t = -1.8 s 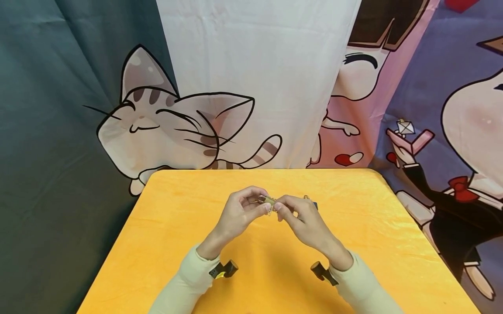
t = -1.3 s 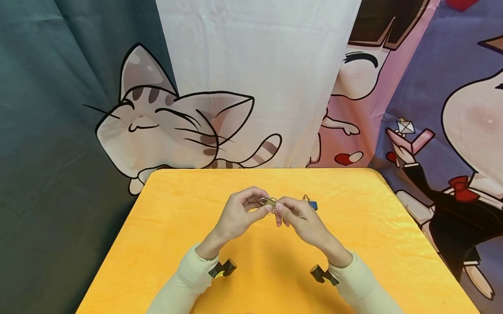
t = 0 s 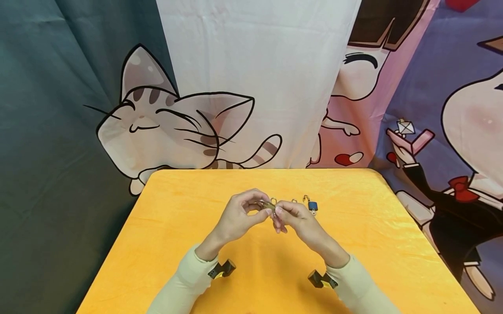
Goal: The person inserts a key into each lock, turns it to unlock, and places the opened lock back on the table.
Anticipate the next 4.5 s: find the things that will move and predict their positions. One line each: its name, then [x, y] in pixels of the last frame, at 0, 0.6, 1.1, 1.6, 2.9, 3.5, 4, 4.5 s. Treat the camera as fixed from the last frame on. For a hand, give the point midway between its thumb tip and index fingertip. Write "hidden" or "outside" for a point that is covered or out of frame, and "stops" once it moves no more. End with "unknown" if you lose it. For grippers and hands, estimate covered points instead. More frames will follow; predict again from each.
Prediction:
right hand: [276, 218] [273, 219] [274, 213] [279, 207] [274, 205] [276, 204] [276, 207] [278, 195]

